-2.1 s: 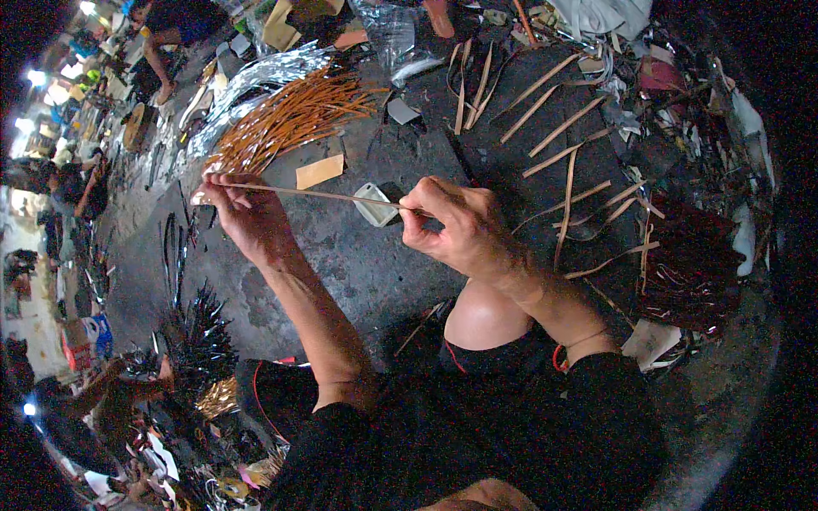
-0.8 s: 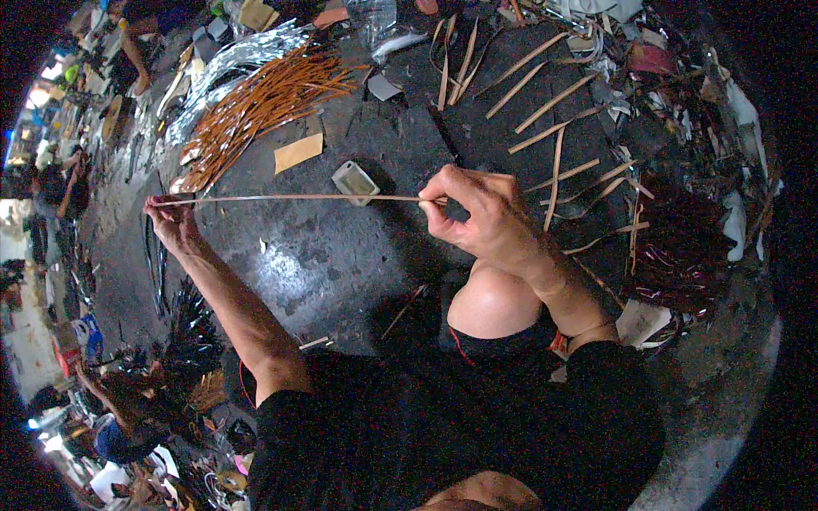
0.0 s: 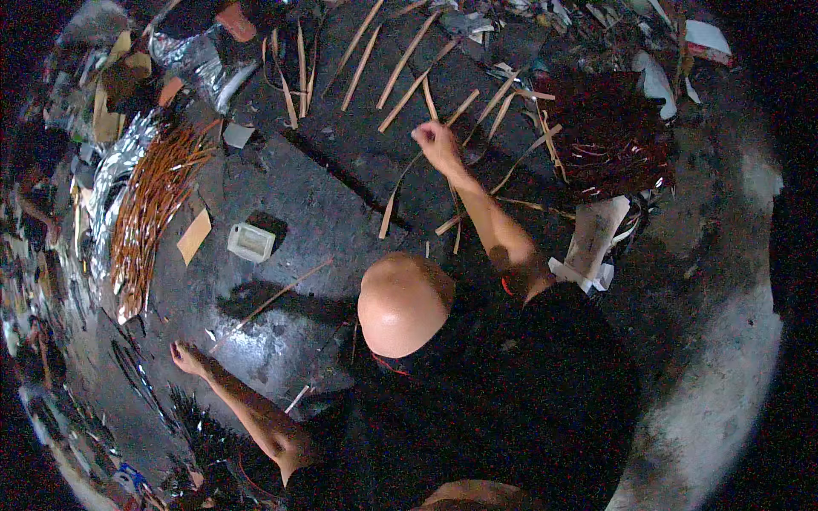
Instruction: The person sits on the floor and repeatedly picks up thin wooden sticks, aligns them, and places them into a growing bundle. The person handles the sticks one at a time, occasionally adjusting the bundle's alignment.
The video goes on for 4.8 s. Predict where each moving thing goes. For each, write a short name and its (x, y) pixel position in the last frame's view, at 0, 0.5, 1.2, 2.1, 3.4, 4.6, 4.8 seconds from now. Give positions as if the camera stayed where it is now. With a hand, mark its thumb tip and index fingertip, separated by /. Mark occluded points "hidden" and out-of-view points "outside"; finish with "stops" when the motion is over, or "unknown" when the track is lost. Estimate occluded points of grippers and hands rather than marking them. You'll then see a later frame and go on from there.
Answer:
thin tan strip: (433, 115) (456, 119) (324, 153) (155, 321) (169, 317) (251, 305) (251, 305)
thin tan strip: (414, 161) (414, 161) (414, 161) (414, 161) (414, 161) (414, 161) (398, 171)
left hand: (176, 341)/(172, 341) (206, 309)/(202, 301) (301, 160)/(312, 162) (151, 285)/(155, 266) (100, 366)/(99, 358) (179, 340)/(178, 340) (177, 308)/(166, 303)
right hand: (412, 131)/(418, 129) (439, 88)/(452, 92) (339, 182)/(337, 141) (238, 254)/(235, 242) (285, 259)/(277, 254) (402, 203)/(393, 196) (378, 188)/(378, 186)

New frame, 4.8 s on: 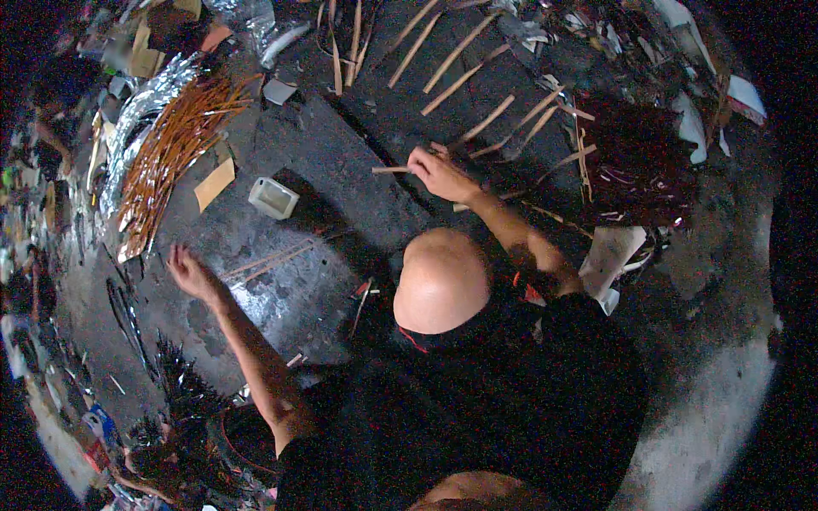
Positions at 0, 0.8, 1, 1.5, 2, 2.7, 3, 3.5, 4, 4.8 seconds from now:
thin tan strip: (441, 153) (182, 176) (184, 203) (214, 214) (211, 239) (210, 250) (216, 253) (186, 296) (253, 267) (278, 261)
left hand: (185, 252)/(175, 244) (269, 169)/(276, 152) (250, 180)/(265, 165) (175, 216)/(180, 199) (113, 274)/(115, 259) (104, 305)/(106, 292) (112, 313)/(113, 300) (135, 321)/(133, 334) (322, 236)/(333, 232) (341, 253)/(346, 255)
right hand: (413, 168)/(413, 166) (306, 176)/(304, 154) (290, 186)/(293, 162) (320, 195)/(318, 183) (335, 205)/(332, 199) (342, 211)/(343, 199) (337, 209)/(336, 200) (299, 216)/(294, 209) (335, 237)/(327, 226) (348, 250)/(347, 245)

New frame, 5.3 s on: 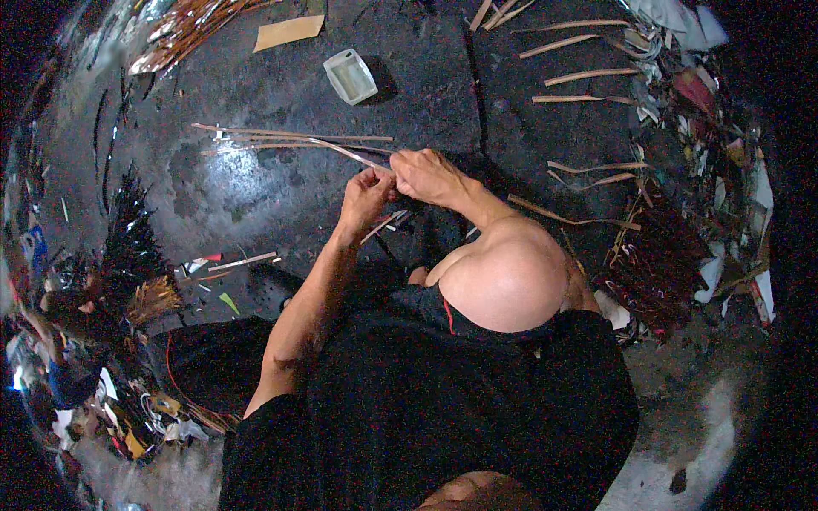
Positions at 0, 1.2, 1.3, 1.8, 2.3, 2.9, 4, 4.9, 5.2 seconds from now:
thin tan strip: (335, 147) (335, 144) (334, 145) (342, 159) (351, 161) (373, 142) stops
thin tan strip: (580, 98) (580, 98) (580, 98) (580, 98) (580, 98) (580, 98) (449, 84) (402, 59) (374, 51)
left hand: (391, 175)/(392, 181) (393, 164)/(388, 147) (408, 165)/(409, 149) (419, 165)/(420, 155) (417, 165)/(415, 158) (302, 146)/(297, 130) (444, 65)/(448, 55) (274, 15)/(303, 2) (191, 27)/(211, 9)
right hand: (400, 174)/(402, 167) (417, 159)/(420, 160) (423, 157)/(425, 155) (439, 166)/(441, 157) (446, 168)/(450, 162) (539, 103)/(539, 85) (485, 104)/(500, 80) (468, 107)/(484, 98) (476, 118)/(495, 110)

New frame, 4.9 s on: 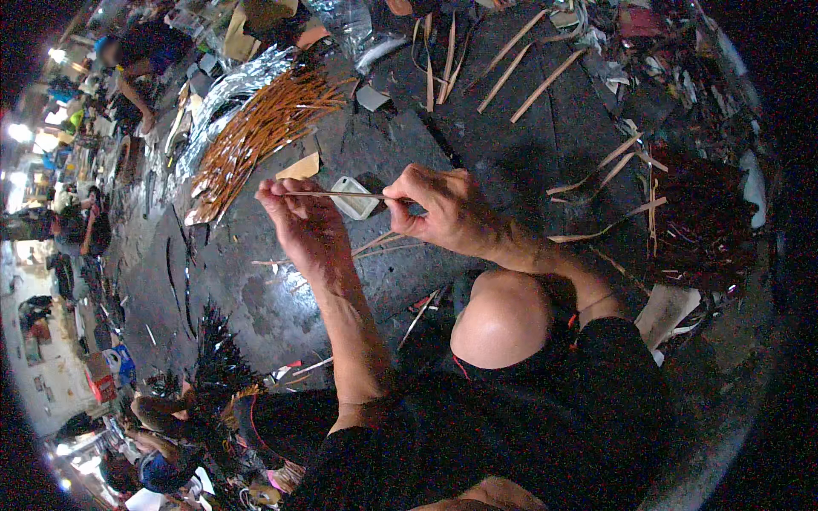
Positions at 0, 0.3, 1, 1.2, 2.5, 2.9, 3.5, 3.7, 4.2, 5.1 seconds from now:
thin tan strip: (343, 194) (315, 204) (291, 227) (290, 228) (362, 237) hidden hidden hidden hidden hidden
thin tan strip: (547, 83) (547, 83) (547, 83) (547, 83) (547, 83) (547, 83) (547, 83) (558, 83) (443, 152) (362, 200)
left hand: (257, 200)/(270, 184) (216, 214)/(223, 202) (172, 251)/(176, 244) (171, 255)/(175, 248) (240, 269)/(237, 267) (279, 221)/(274, 208) (338, 213)/(341, 203) (335, 220)/(336, 211) (396, 175)/(399, 165) (329, 199)/(338, 187)
right hand: (399, 204)/(399, 195) (407, 210)/(407, 201) (415, 215)/(416, 210) (418, 216)/(419, 211) (528, 188)/(530, 184) (558, 165)/(553, 162) (521, 121)/(513, 109) (524, 118)/(517, 109) (437, 153)/(438, 147) (362, 205)/(367, 190)

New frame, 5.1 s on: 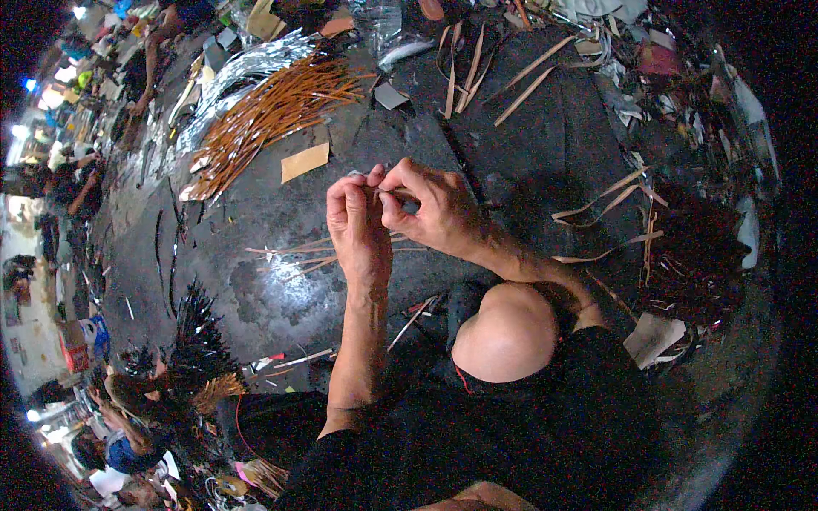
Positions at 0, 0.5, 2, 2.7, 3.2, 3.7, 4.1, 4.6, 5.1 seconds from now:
thin tan strip: (396, 194) (362, 194) (320, 222) (347, 239) hidden hidden hidden hidden hidden
thin tan strip: (534, 86) (534, 86) (534, 86) (534, 86) (553, 88) (419, 170) (382, 192) (353, 202) (322, 217)
left hand: (351, 189)/(361, 179) (283, 195)/(289, 183) (193, 225)/(198, 219) (221, 272)/(229, 270) (281, 226)/(279, 215) (390, 165)/(388, 154) (351, 189)/(359, 178) (290, 201)/(296, 190) (211, 225)/(220, 215)
right hand: (385, 200)/(393, 186) (407, 210)/(411, 199) (440, 231)/(439, 224) (458, 168)/(457, 157) (505, 120)/(501, 116) (411, 185)/(408, 160) (381, 198)/(381, 184) (398, 212)/(399, 200) (417, 221)/(420, 214)

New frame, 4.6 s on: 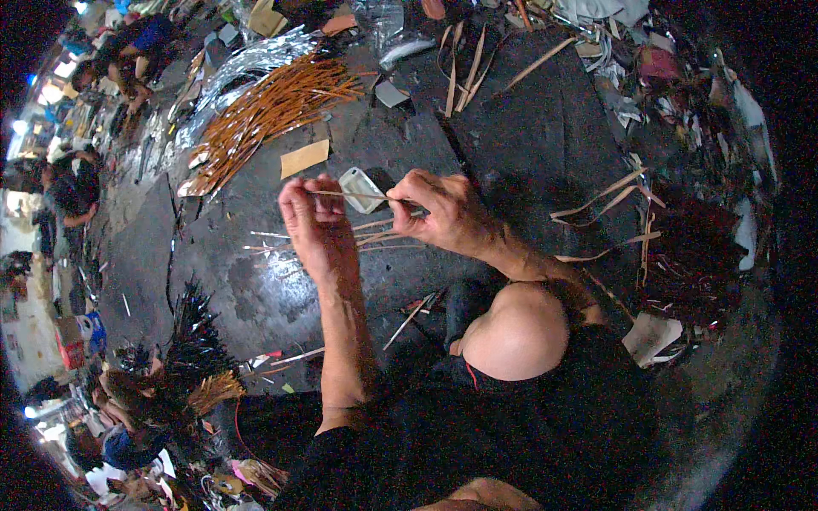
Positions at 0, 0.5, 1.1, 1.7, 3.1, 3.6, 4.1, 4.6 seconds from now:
thin tan strip: (355, 195) (328, 211) (320, 214) (323, 219) hidden hidden hidden hidden
thin tan strip: (532, 66) (532, 66) (532, 66) (532, 66) (409, 185) (397, 191) (346, 202) (315, 221)
left hand: (291, 196)/(297, 184) (210, 220)/(220, 210) (180, 232)/(187, 226) (185, 240)/(190, 237) (367, 178)/(372, 174) (342, 196)/(349, 188) (252, 219)/(255, 210) (216, 243)/(216, 233)
right hand: (399, 208)/(400, 196) (417, 217)/(420, 209) (434, 215)/(438, 207) (447, 218)/(453, 209) (390, 193)/(390, 171) (370, 202)/(372, 191) (386, 216)/(385, 207) (393, 221)/(394, 213)

